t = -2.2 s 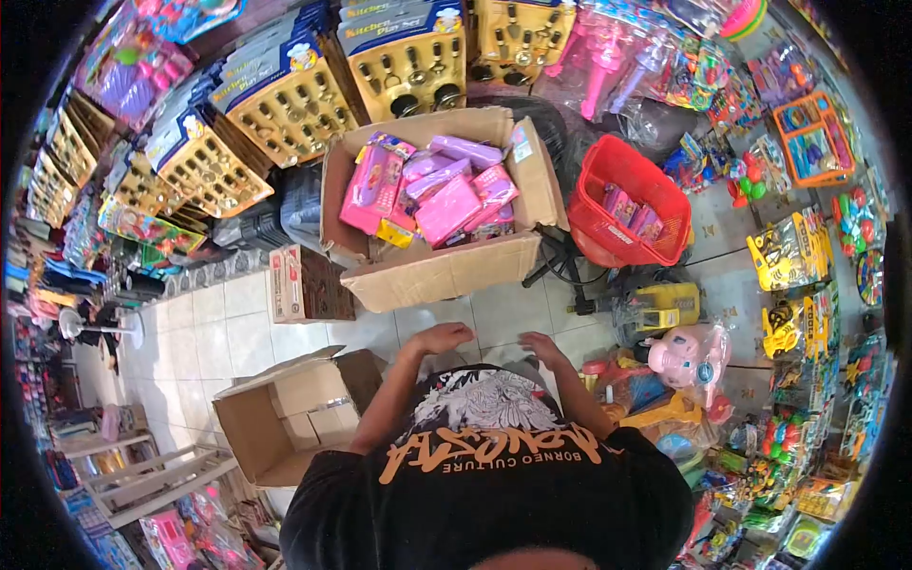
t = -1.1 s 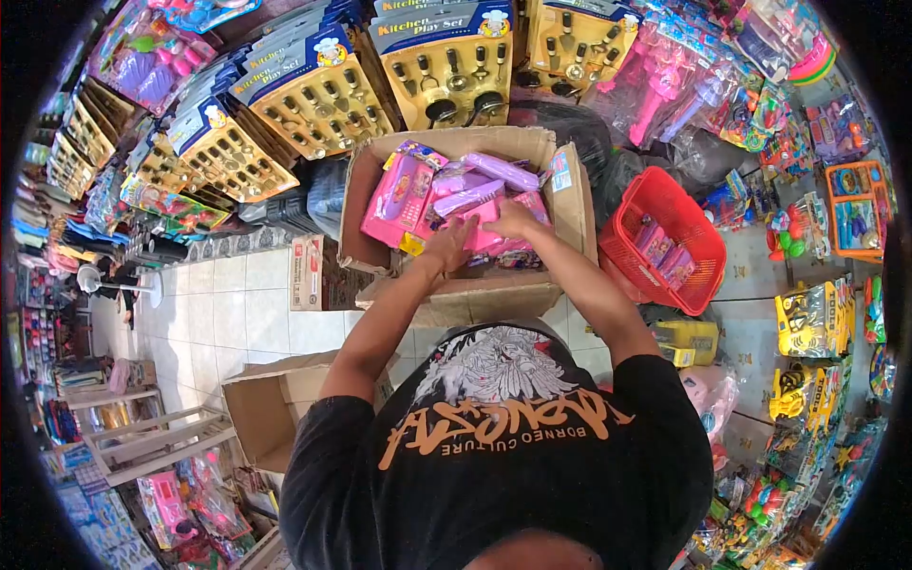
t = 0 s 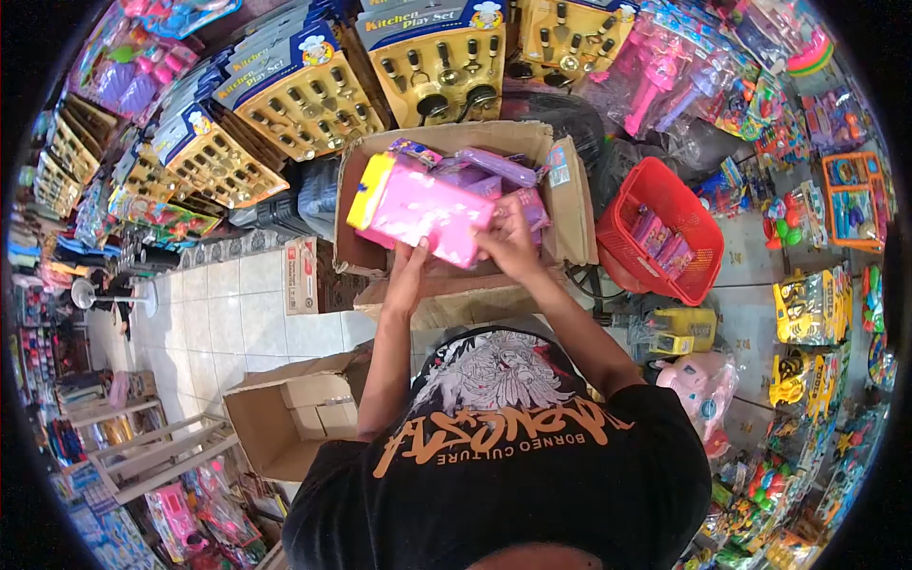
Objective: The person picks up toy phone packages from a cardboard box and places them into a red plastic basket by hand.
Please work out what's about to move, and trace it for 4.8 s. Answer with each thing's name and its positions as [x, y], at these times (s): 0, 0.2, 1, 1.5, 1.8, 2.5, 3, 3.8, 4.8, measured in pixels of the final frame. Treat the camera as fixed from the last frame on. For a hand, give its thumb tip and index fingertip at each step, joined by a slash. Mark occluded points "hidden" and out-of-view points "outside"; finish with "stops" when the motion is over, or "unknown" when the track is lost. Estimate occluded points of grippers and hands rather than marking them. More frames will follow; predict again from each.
pink toy phone package: [425, 211] [405, 223] [384, 233] [421, 234] [461, 245] [617, 287] [683, 324] [715, 324] [649, 203]
purple toy phone package: [497, 167] [497, 167] [492, 145] [467, 279] [490, 287] [660, 316] [699, 347] [728, 335] [685, 244]
left hand: [428, 236]/[429, 224] [413, 230]/[393, 215] [381, 248]/[368, 236] [407, 271]/[394, 234] [463, 288]/[443, 244] [616, 310]/[617, 278] [689, 354]/[693, 316] [712, 320]/[718, 290] [659, 202]/[643, 192]
right hand: [471, 231]/[491, 210] [463, 234]/[476, 212] [510, 150]/[515, 128] [477, 255]/[461, 233] [489, 268]/[487, 231] [650, 347]/[683, 321] [701, 376]/[721, 355] [716, 334]/[727, 329] [700, 243]/[693, 242]

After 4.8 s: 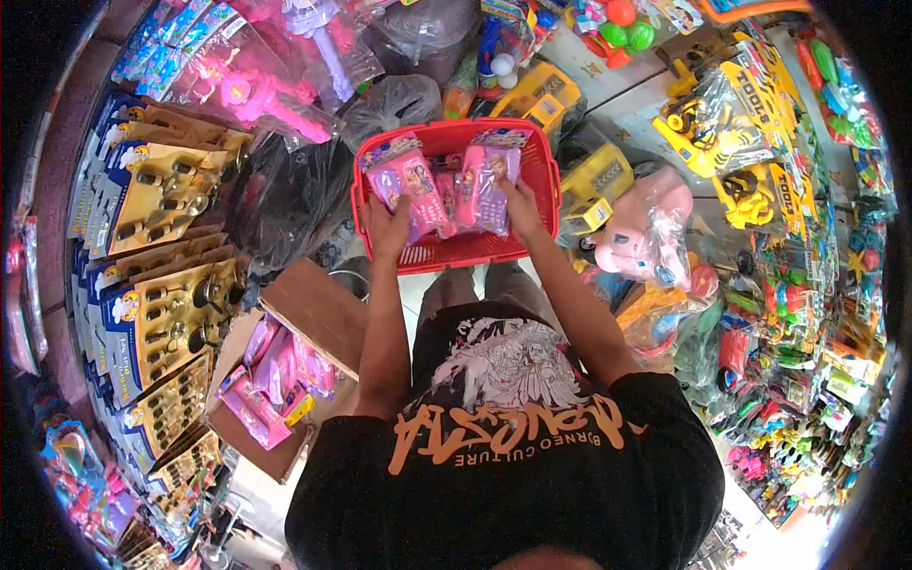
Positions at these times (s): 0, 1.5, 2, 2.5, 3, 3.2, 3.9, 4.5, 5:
purple toy phone package: [487, 187] [490, 200] [430, 206] [453, 201] stops
left hand: [408, 195]/[389, 191] [442, 203]/[417, 191] [427, 205]/[396, 180] [424, 208]/[381, 195] [442, 222]/[413, 194] [465, 226]/[455, 211] [492, 343]/[485, 333] [452, 415]/[442, 399] [292, 482]/[297, 469]
right hand: [501, 178]/[495, 174] [502, 192]/[493, 184] [436, 206]/[440, 188] [469, 229]/[472, 195] [480, 216]/[485, 195] [502, 252]/[500, 244] [508, 354]/[501, 348] [481, 402]/[474, 393] [320, 455]/[316, 451]

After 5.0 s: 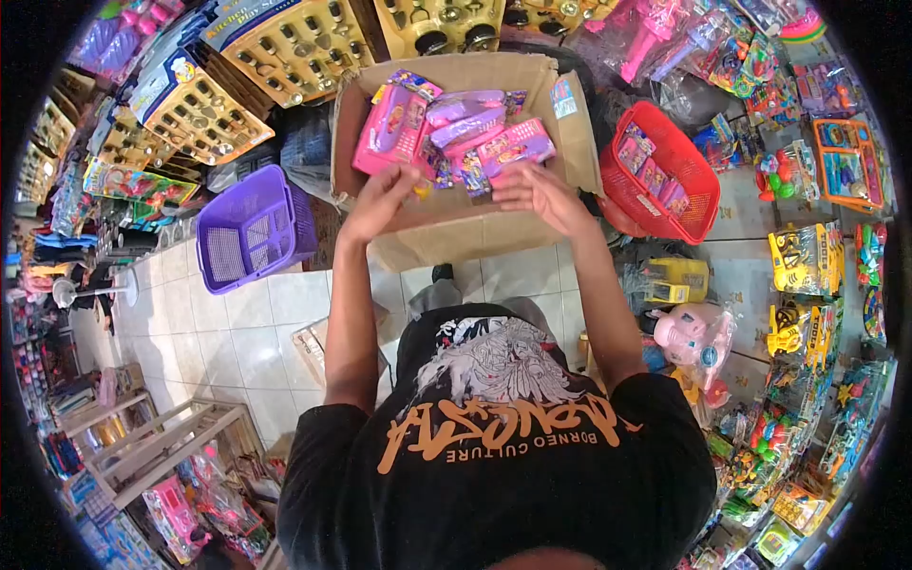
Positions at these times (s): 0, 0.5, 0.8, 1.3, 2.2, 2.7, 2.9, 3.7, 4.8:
purple toy phone package: [469, 130] [469, 132] [474, 133] [419, 88] [372, 115] [503, 129] [566, 156] [684, 276] [718, 215]
purple toy phone package: [466, 107] [466, 107] [466, 107] [467, 106] [468, 105] [575, 168] [608, 202] [678, 303] [714, 237]
left hand: [417, 176]/[424, 182] [442, 152]/[432, 123] [436, 152]/[438, 131] [419, 117]/[416, 108] [368, 129]/[355, 122] [493, 138]/[482, 126] [560, 163]/[555, 153] [673, 290]/[671, 267] [719, 237]/[710, 214]
right hand: [529, 170]/[505, 173] [496, 136]/[498, 109] [502, 131]/[501, 114] [477, 108]/[477, 103] [470, 118]/[480, 100] [627, 158]/[626, 148] [656, 197]/[657, 181] [697, 313]/[714, 308] [733, 245]/[744, 244]

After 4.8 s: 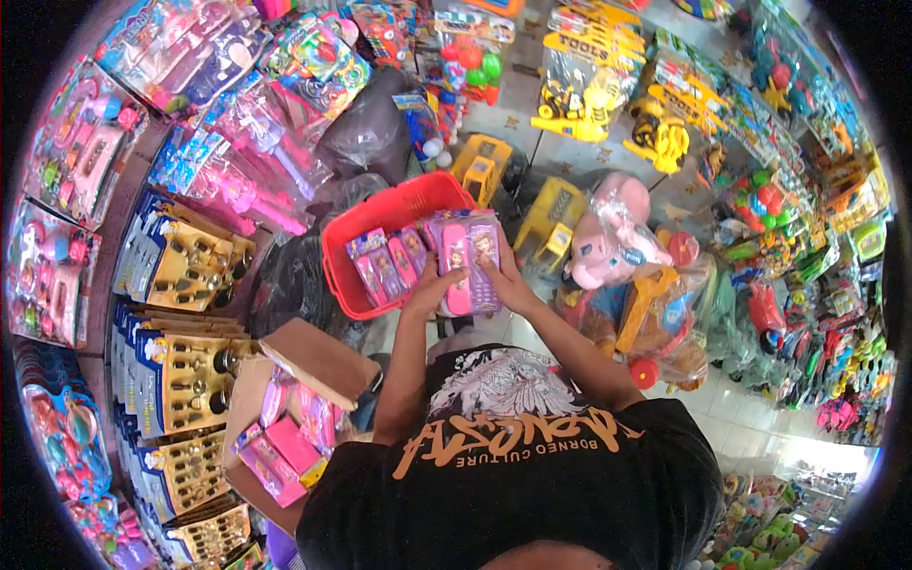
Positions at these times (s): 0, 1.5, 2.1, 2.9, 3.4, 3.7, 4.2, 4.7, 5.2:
purple toy phone package: [440, 256] [440, 232] [439, 240] [437, 240] [437, 240] [437, 240] [437, 240] [437, 240] hidden
purple toy phone package: [469, 264] [452, 227] stops
left hand: [467, 269]/[447, 246] [455, 232]/[423, 222] [443, 226]/[424, 220] [423, 219]/[418, 217] [512, 329]/[507, 321] [493, 393]/[487, 381] [477, 436]/[471, 425] [336, 511]/[353, 495] [272, 475]/[247, 471]
right hand: [481, 259]/[497, 223] [461, 232]/[478, 216] [461, 233]/[478, 207] [504, 231]/[519, 223] [535, 382]/[522, 369] [537, 409]/[518, 402] [522, 420]/[504, 419] [347, 459]/[353, 467] [269, 459]/[275, 442]

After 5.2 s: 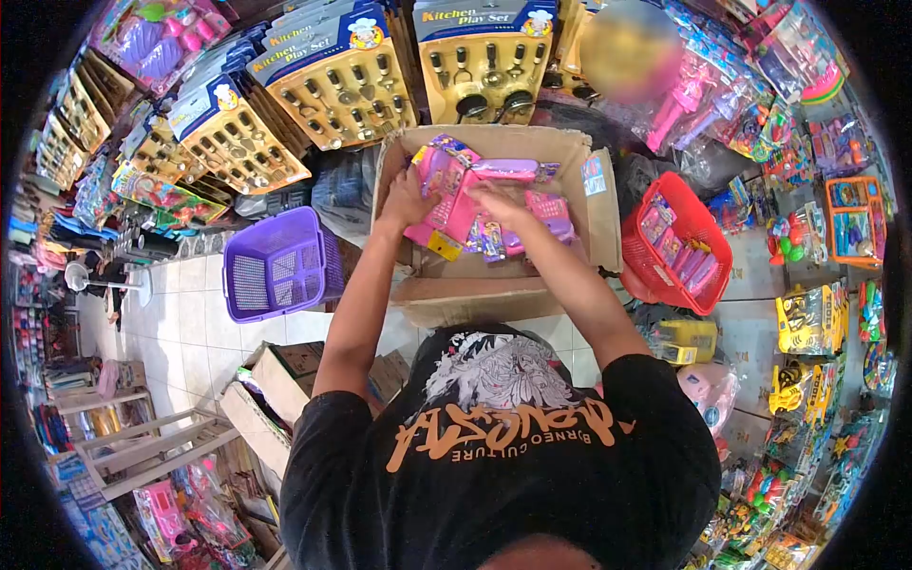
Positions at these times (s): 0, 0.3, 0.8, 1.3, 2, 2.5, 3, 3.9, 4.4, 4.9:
pink toy phone package: [437, 180] [443, 178] [469, 179] [521, 200] [536, 222] [652, 277] [676, 340] [703, 321] [705, 275] [700, 276]
pink toy phone package: hidden hidden [412, 184] [431, 200] [492, 202] [626, 253] [688, 327] [707, 307] [673, 244] [675, 253]
left hand: [438, 198]/[414, 164] [435, 197]/[412, 168] [441, 184]/[432, 171] [434, 208]/[407, 165] [505, 207]/[494, 173] [624, 256]/[615, 241] [690, 327]/[678, 320] [711, 318]/[708, 287] [678, 240]/[663, 226] [675, 252]/[667, 225]
right hand: [463, 189]/[470, 188] [445, 194]/[454, 194] [466, 170]/[472, 169] [545, 188]/[539, 184] [581, 214]/[546, 201] [685, 289]/[663, 270] [708, 354]/[698, 338] [730, 319]/[735, 309] [723, 279]/[730, 276] [690, 281]/[705, 271]

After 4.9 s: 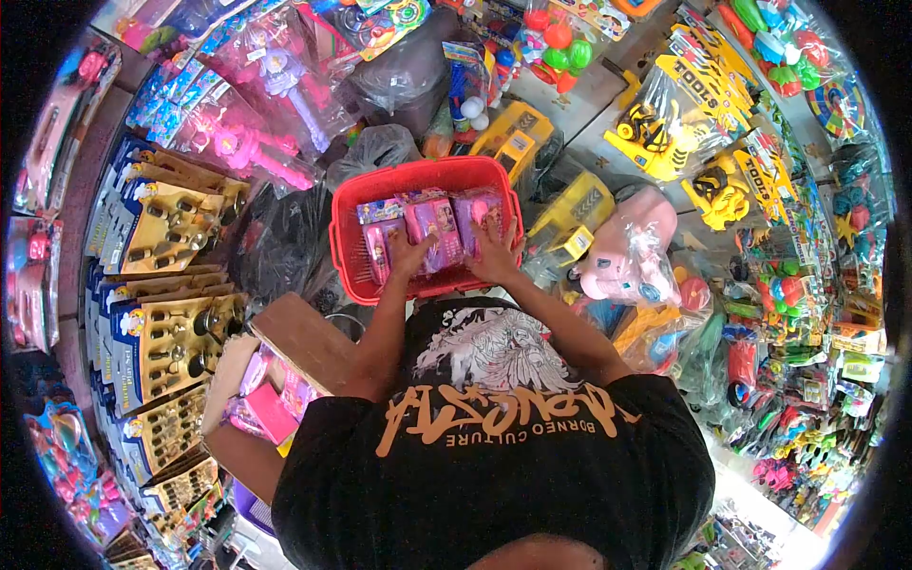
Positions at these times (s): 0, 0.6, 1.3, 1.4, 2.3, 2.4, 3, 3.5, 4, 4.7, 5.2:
pink toy phone package: [298, 393] [298, 393] [298, 393] [298, 393] [298, 393] [298, 393] [298, 393] [298, 395] [308, 384] [266, 441] [281, 483]
left hand: [430, 237]/[399, 220] [422, 237]/[402, 227] [457, 397]/[453, 398] [459, 418]/[456, 419] [438, 461]/[435, 460] [428, 465]/[428, 463] [364, 517]/[375, 509] [296, 437]/[282, 426] [307, 417]/[291, 407] [262, 463]/[262, 456] [275, 502]/[275, 506]
right hand: [464, 260]/[475, 223] [477, 259]/[489, 231] [527, 347]/[530, 345] [537, 339]/[537, 339] [481, 372]/[483, 366] [473, 386]/[473, 378] [364, 475]/[368, 471] [276, 399]/[265, 382] [320, 397]/[284, 368] [282, 461]/[249, 429] [306, 384]/[291, 388]

